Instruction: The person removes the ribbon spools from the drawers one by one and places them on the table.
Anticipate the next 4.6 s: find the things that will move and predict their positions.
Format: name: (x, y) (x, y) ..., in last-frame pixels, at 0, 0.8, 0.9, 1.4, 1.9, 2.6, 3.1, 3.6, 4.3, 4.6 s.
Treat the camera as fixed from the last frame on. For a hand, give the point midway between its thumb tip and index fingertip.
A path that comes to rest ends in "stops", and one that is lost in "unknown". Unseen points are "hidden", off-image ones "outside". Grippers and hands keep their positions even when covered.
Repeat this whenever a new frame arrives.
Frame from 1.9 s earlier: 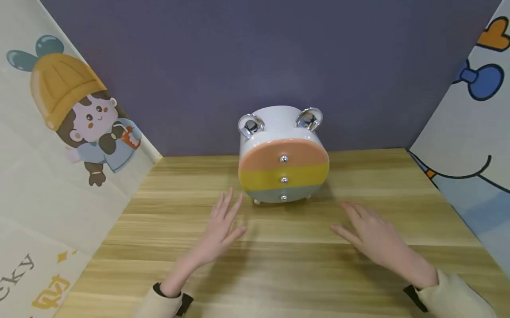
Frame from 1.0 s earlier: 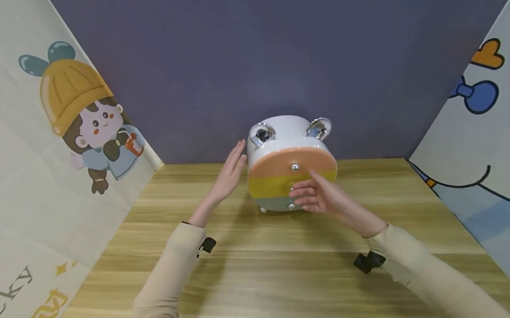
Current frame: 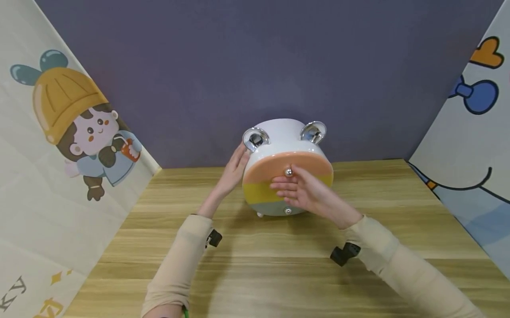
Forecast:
orange drawer with silver knob: (288, 167) (287, 166) (287, 167) (288, 170) (289, 176) (291, 184) (294, 190) (296, 194) (297, 204) (298, 206)
right hand: (285, 173) (286, 172) (286, 172) (287, 174) (289, 183) (292, 196) (294, 204) (297, 209) (297, 222) (297, 225)

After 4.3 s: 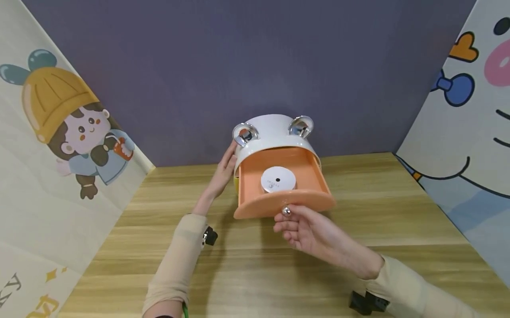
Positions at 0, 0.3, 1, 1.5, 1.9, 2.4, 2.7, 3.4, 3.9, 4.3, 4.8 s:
white ribbon spool: (278, 180) (278, 180) (278, 180) (278, 180) (278, 180) (276, 182) (277, 182) (285, 171) (331, 156) (356, 172) (355, 200)
right hand: (285, 212) (286, 215) (296, 237) (308, 184) (284, 180) (278, 185) (277, 186) (288, 174) (335, 159) (360, 176) (358, 202)

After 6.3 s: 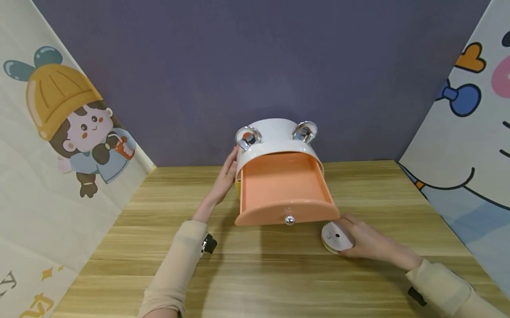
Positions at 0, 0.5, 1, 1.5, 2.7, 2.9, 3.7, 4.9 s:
orange drawer with silver knob: (286, 198) (286, 198) (286, 198) (286, 198) (286, 196) (285, 194) (284, 183) (281, 170)
right hand: (339, 237) (339, 239) (335, 243) (304, 239) (289, 220) (288, 217) (286, 200) (283, 178)

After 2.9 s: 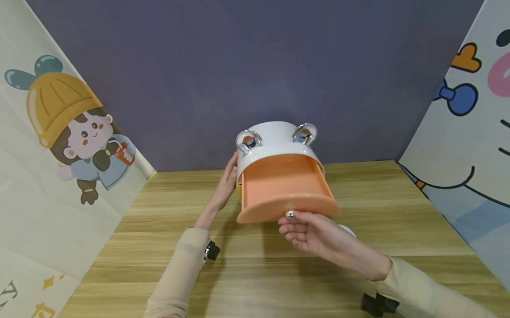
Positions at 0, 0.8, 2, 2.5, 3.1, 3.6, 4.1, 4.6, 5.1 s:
orange drawer with silver knob: (287, 196) (286, 186) (282, 173) (281, 168) stops
yellow drawer with silver knob: (240, 190) (240, 190) (240, 190) (240, 190) (240, 190) (240, 190) (240, 190) (240, 190) (281, 191)
right hand: (290, 219) (288, 202) (284, 181) (281, 175) (281, 174) (287, 189) (283, 197) stops

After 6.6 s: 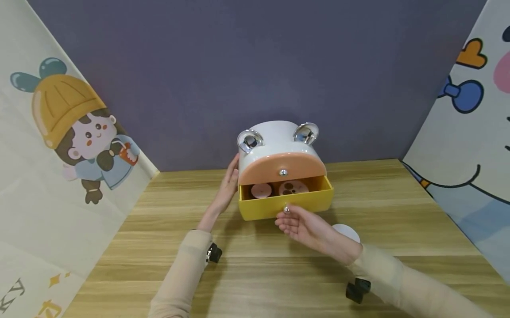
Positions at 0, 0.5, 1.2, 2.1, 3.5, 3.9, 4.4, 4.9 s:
yellow drawer with silver knob: (285, 201) (287, 205) (289, 210) (289, 213) (287, 218) stops
purple ribbon spool: (261, 191) (261, 191) (261, 191) (261, 191) (261, 191) (261, 191) (252, 213) (253, 212)
right hand: (286, 211) (288, 220) (292, 227) (290, 236) (290, 233) (267, 213) (263, 212) (261, 213)

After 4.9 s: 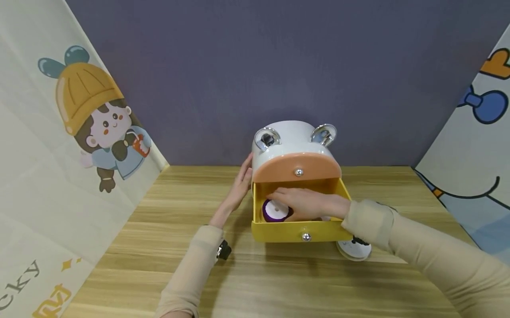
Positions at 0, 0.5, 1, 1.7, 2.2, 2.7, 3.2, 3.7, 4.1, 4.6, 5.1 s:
purple ribbon spool: (277, 209) (281, 204) (303, 190) (378, 197) (394, 226) (401, 243) (399, 250) stops
right hand: (274, 212) (280, 208) (303, 194) (378, 201) (395, 230) (401, 247) (399, 253) (398, 257) (398, 257) (397, 257) (390, 195)

